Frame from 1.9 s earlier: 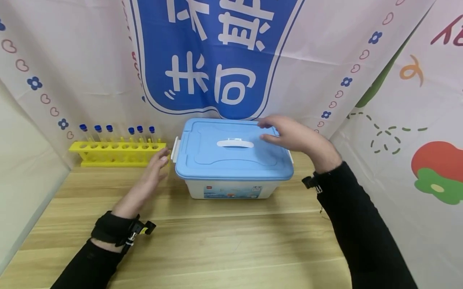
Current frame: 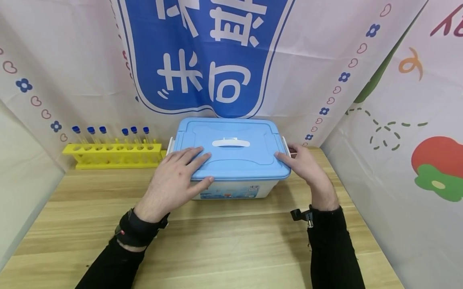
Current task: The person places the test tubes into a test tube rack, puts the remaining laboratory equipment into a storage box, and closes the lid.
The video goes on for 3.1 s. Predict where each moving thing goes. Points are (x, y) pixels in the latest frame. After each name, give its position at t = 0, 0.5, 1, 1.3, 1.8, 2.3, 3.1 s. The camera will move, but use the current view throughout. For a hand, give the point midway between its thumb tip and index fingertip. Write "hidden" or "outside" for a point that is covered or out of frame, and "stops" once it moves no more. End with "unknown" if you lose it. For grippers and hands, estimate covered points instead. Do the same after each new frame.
right hand: (274, 149) (273, 149) (256, 163) stops

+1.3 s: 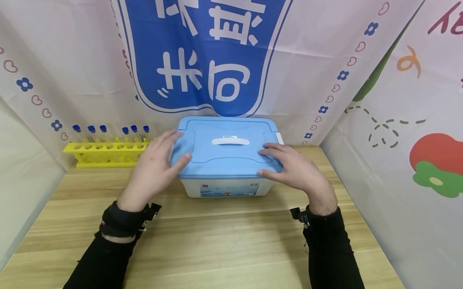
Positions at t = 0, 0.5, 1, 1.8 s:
left hand: (181, 146) (165, 141) (170, 144) (173, 148)

